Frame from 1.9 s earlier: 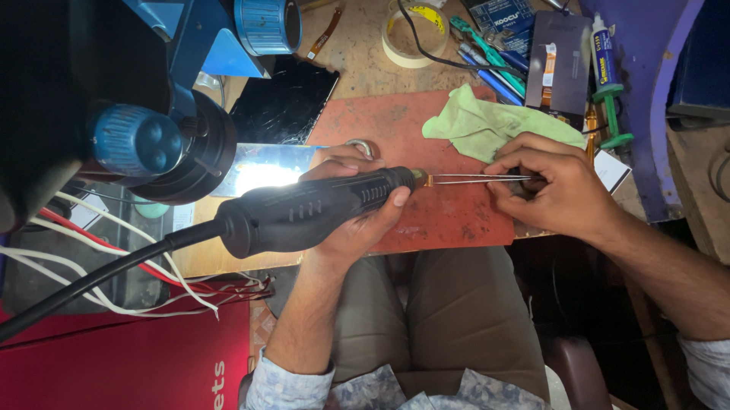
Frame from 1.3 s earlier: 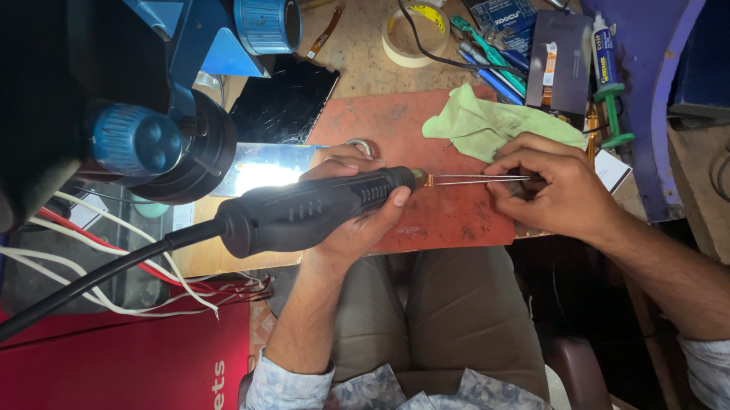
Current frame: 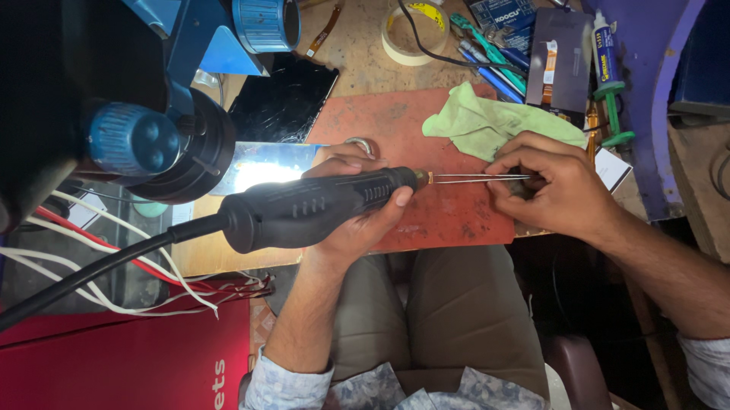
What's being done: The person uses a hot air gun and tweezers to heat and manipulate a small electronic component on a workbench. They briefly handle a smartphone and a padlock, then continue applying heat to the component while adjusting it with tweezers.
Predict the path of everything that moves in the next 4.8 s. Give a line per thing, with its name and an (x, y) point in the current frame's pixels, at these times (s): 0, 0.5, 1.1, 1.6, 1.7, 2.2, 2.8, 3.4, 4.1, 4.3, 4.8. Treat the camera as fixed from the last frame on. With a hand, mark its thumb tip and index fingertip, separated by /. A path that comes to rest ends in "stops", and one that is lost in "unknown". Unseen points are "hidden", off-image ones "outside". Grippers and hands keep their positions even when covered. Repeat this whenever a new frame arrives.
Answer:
metal tweezers: (490, 178) (491, 177) (500, 175) (511, 159) (505, 167) (540, 176) (504, 192) (506, 199) (497, 202) stops
right hand: (493, 190)/(491, 173) (493, 190)/(492, 171) (501, 187)/(504, 170) (524, 173)/(505, 141) (516, 187)/(505, 155) (503, 188)/(508, 174) (483, 200)/(478, 176) (480, 199)/(478, 185) (472, 209)/(471, 190) stops

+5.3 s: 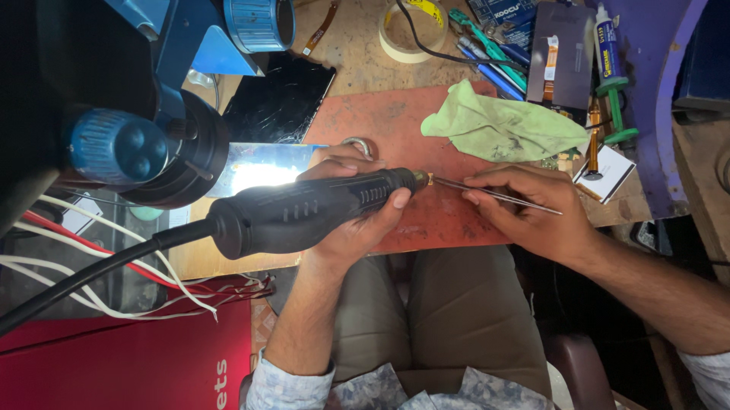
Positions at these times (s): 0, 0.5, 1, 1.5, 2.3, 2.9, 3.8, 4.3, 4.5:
black hot air gun: (307, 210) (307, 209) (307, 210) (306, 209) (303, 211) (302, 212) (294, 235) stops
metal tweezers: (497, 195) (498, 196) (499, 195) (500, 194) (514, 190) (559, 177) (525, 182) (502, 203) (549, 196)
left hand: (407, 194)/(352, 167) (405, 195)/(352, 167) (406, 191)/(352, 168) (405, 193)/(353, 166) (403, 192)/(346, 167) (400, 191)/(349, 167) (389, 196)/(318, 179) (390, 202)/(325, 178) (390, 203)/(328, 177)
right hand: (475, 202)/(472, 182) (474, 203)/(473, 184) (476, 202)/(474, 182) (476, 200)/(475, 181) (483, 188)/(485, 170) (525, 163)/(529, 154) (502, 180)/(505, 157) (485, 208)/(482, 186) (519, 188)/(521, 179)

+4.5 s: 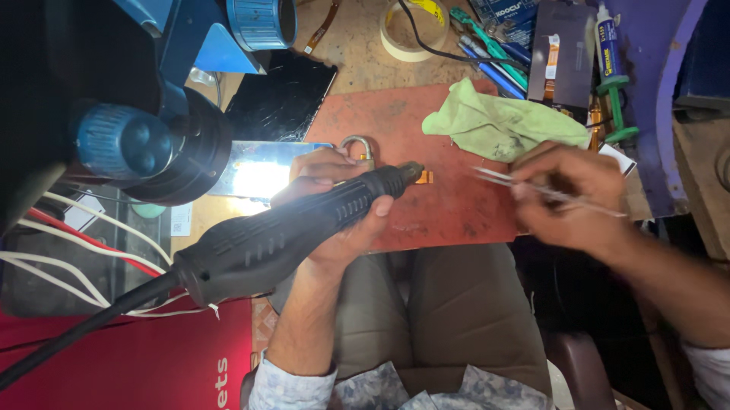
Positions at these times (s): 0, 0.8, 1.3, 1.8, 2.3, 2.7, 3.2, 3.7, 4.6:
metal tweezers: (547, 192) (571, 163) (575, 161) (571, 143) (566, 148) (564, 146) (571, 144) (566, 142) (564, 141)
right hand: (517, 185)/(520, 176) (546, 163)/(540, 157) (539, 157)/(547, 150) (535, 147)/(546, 142) (533, 149)/(544, 153) (531, 147)/(542, 147) (541, 145)/(549, 144) (536, 144)/(544, 146) (534, 146)/(542, 142)

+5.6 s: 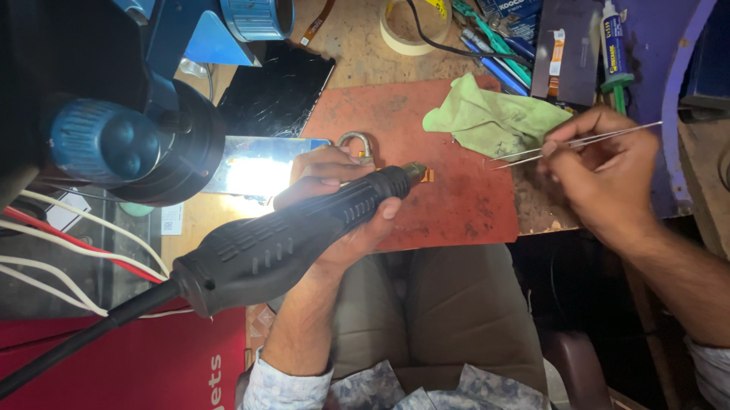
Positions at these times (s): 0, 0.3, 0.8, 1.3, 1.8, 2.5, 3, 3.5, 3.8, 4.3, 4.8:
metal tweezers: (577, 142) (555, 147) (563, 144) (579, 136) (568, 136) (566, 141) (567, 143) (567, 142) (567, 142) (562, 147) (562, 146)
right hand: (549, 143)/(553, 148) (546, 153)/(551, 135) (551, 155)/(547, 148) (558, 140)/(561, 142) (547, 136)/(551, 136) (546, 145)/(549, 142) (542, 147)/(550, 142) (540, 149)/(549, 140) (538, 148)/(549, 140) (533, 155)/(545, 147) (533, 156)/(544, 139)

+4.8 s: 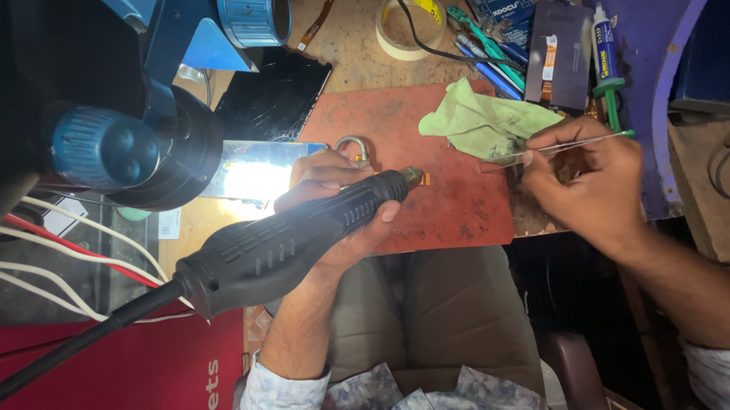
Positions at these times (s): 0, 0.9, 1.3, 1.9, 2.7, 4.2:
black hot air gun: (297, 233) (305, 222) (311, 221) stops
metal tweezers: (555, 148) (501, 165) stops
left hand: (397, 203)/(336, 180) (409, 198)/(359, 172) (413, 199)/(353, 170) stops
right hand: (528, 158)/(538, 142) (492, 178)/(488, 161) (489, 179)/(488, 162) (487, 183)/(488, 164) (491, 186)/(491, 166) (498, 178)/(494, 166)

